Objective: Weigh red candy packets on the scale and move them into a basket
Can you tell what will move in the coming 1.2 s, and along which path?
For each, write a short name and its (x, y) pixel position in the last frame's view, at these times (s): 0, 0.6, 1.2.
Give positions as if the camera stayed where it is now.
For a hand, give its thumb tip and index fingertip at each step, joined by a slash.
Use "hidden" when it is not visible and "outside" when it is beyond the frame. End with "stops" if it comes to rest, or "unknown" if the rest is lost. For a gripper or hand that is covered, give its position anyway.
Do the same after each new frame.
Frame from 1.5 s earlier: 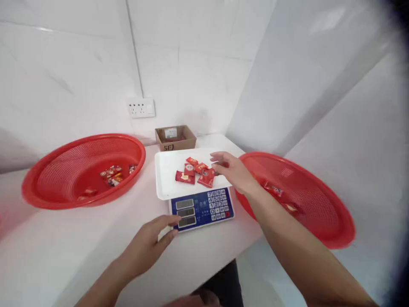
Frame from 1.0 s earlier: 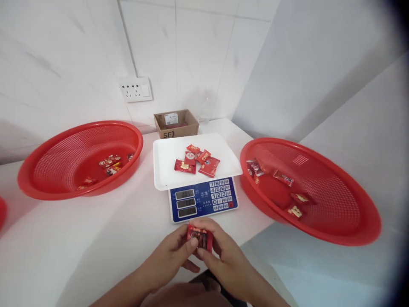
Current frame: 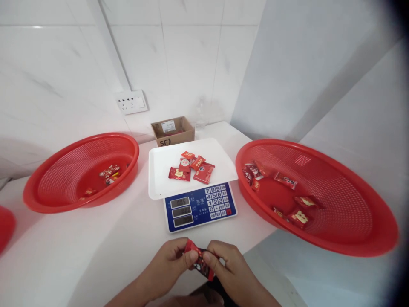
dark red candy packet: (200, 261) (195, 252) (180, 186)
left hand: (199, 249)/(195, 264) (197, 246)/(195, 257) (178, 189)/(179, 185)
right hand: (202, 249)/(214, 270) (200, 248)/(206, 264) (201, 245)/(200, 249)

